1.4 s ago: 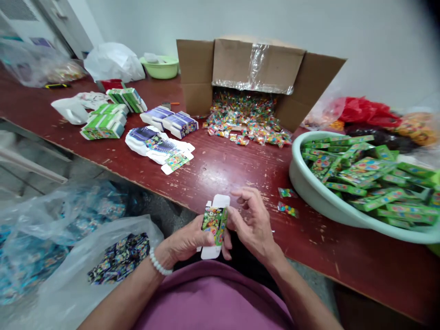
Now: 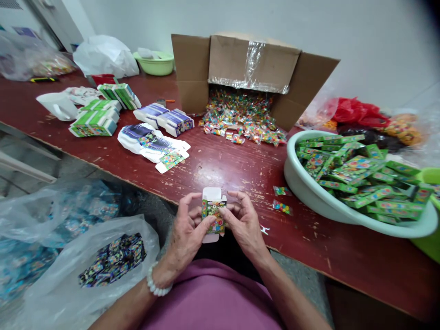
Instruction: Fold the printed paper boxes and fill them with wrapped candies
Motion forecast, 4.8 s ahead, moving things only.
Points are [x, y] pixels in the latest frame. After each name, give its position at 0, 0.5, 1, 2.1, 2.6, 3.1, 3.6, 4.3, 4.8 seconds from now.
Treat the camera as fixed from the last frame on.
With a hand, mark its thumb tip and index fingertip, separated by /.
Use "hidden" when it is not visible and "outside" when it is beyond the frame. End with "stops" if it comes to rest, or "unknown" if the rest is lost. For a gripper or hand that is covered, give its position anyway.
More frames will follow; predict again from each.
green printed candy box: [213, 215] [212, 232] [210, 232] [205, 227] [200, 227] [195, 226] [190, 225] [192, 227] [199, 248]
clear packet of colorful candies: hidden hidden [236, 139] [236, 139] [240, 140] [235, 165] [211, 214] [207, 220] [205, 229]
left hand: [216, 216]/[202, 197] [216, 219]/[211, 214] [208, 210]/[216, 206] [208, 216]/[213, 216] unknown
right hand: [221, 209]/[226, 196] [219, 213]/[222, 208] [219, 213]/[221, 216] [238, 143]/[235, 144] [239, 141]/[241, 145] [240, 166]/[243, 169] [225, 215]/[223, 220] [219, 219]/[218, 231] [217, 223]/[210, 226]

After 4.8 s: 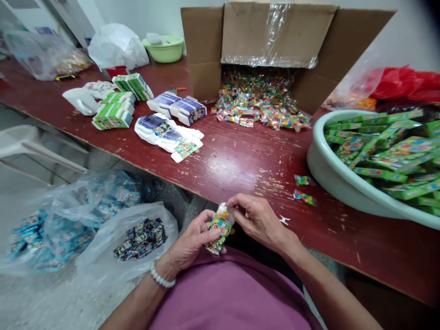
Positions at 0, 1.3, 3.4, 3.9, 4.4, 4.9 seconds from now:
green printed candy box: [218, 233] [218, 225] outside hidden hidden hidden
green printed candy box: [186, 148] [186, 148] [186, 148] [188, 146] [195, 154] [238, 227]
left hand: [224, 233]/[223, 224] [219, 207]/[224, 211] unknown
right hand: [235, 210]/[228, 213] [227, 213]/[231, 197] [387, 172]/outside unknown

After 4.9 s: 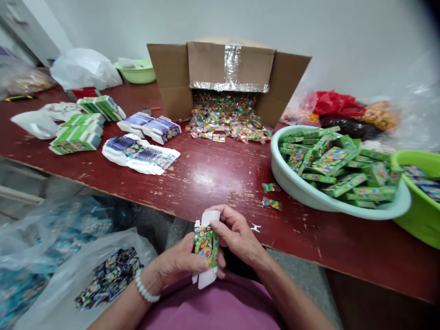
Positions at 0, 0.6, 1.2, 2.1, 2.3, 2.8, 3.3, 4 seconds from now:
green printed candy box: [206, 247] [210, 234] [205, 244] [207, 223] [210, 224] [211, 239] [208, 242] [201, 234]
left hand: [207, 262]/[222, 253] [213, 262]/[214, 262] [214, 267]/[223, 246] [220, 227]/[216, 221] [213, 226]/[198, 205] [209, 224]/[209, 219] [205, 215]/[217, 214] [203, 210]/[215, 211]
right hand: [211, 222]/[208, 214] [215, 241]/[214, 231] [221, 254]/[213, 237] [217, 217]/[215, 221] [218, 214]/[219, 209] [215, 219]/[216, 217] [216, 221]/[215, 224] [208, 217]/[209, 220]

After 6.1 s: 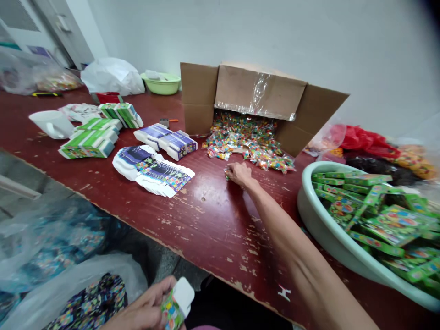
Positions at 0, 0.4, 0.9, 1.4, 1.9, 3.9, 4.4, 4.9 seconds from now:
green printed candy box: [174, 309] [182, 278] [203, 293] [210, 302] [208, 318] [266, 311] hidden hidden
clear packet of colorful candies: [228, 173] [215, 195] [215, 253] [225, 278] hidden hidden hidden hidden
left hand: [169, 321]/[184, 293] [191, 274]/[194, 253] [212, 292]/[213, 266] [224, 310]/[221, 278] [217, 285]/[216, 250] [250, 264]/[255, 256] [181, 186]/[175, 182] [185, 186]/[171, 178]
right hand: [227, 172]/[226, 168] [218, 190]/[218, 190] [222, 245]/[224, 242] [231, 270]/[229, 272] [231, 300]/[226, 274] outside/[274, 272] unknown

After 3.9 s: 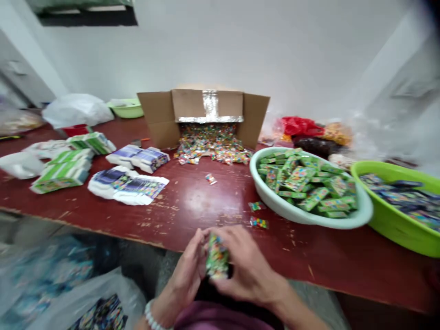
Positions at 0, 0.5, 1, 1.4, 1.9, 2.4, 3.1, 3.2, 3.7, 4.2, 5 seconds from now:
purple printed candy box: [151, 190] [151, 190] [153, 188] [166, 200] [192, 230] [192, 230] [198, 245] [197, 245] [198, 230] [210, 232] [202, 254]
left hand: [206, 230]/[215, 228] [157, 193]/[152, 191] [161, 193]/[148, 189] [165, 197]/[158, 200] [192, 228]/[185, 231] [195, 218]/[203, 230] [205, 264]/[207, 259] [206, 263]/[209, 254] [209, 245]/[203, 252] [208, 232]/[198, 222] [201, 240]/[197, 237]

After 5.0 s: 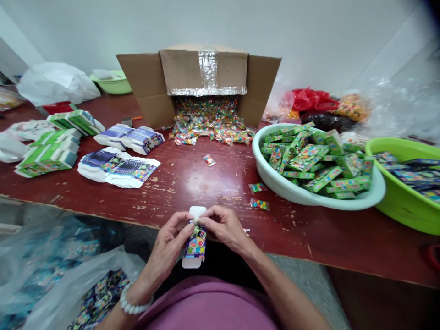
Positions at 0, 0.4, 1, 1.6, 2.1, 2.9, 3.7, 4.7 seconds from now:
purple printed candy box: [195, 240] [197, 242] [194, 243] [198, 243] [193, 243] [187, 274] [197, 253] [197, 254]
clear packet of multicolored round candies: [259, 204] [259, 204] [259, 204] [259, 204] [259, 204] [258, 204] [200, 241] hidden
left hand: [196, 225]/[192, 221] [197, 226]/[191, 219] [194, 218]/[204, 230] [199, 221]/[204, 218] [197, 219]/[204, 219] [190, 272]/[195, 256] [203, 259]/[207, 244] [197, 220]/[212, 227]
right hand: [199, 220]/[203, 223] [199, 221]/[203, 211] [198, 221]/[200, 221] [204, 221]/[202, 223] [199, 223]/[195, 226] [259, 203]/[261, 204] [205, 241]/[202, 241] [207, 236]/[203, 242]

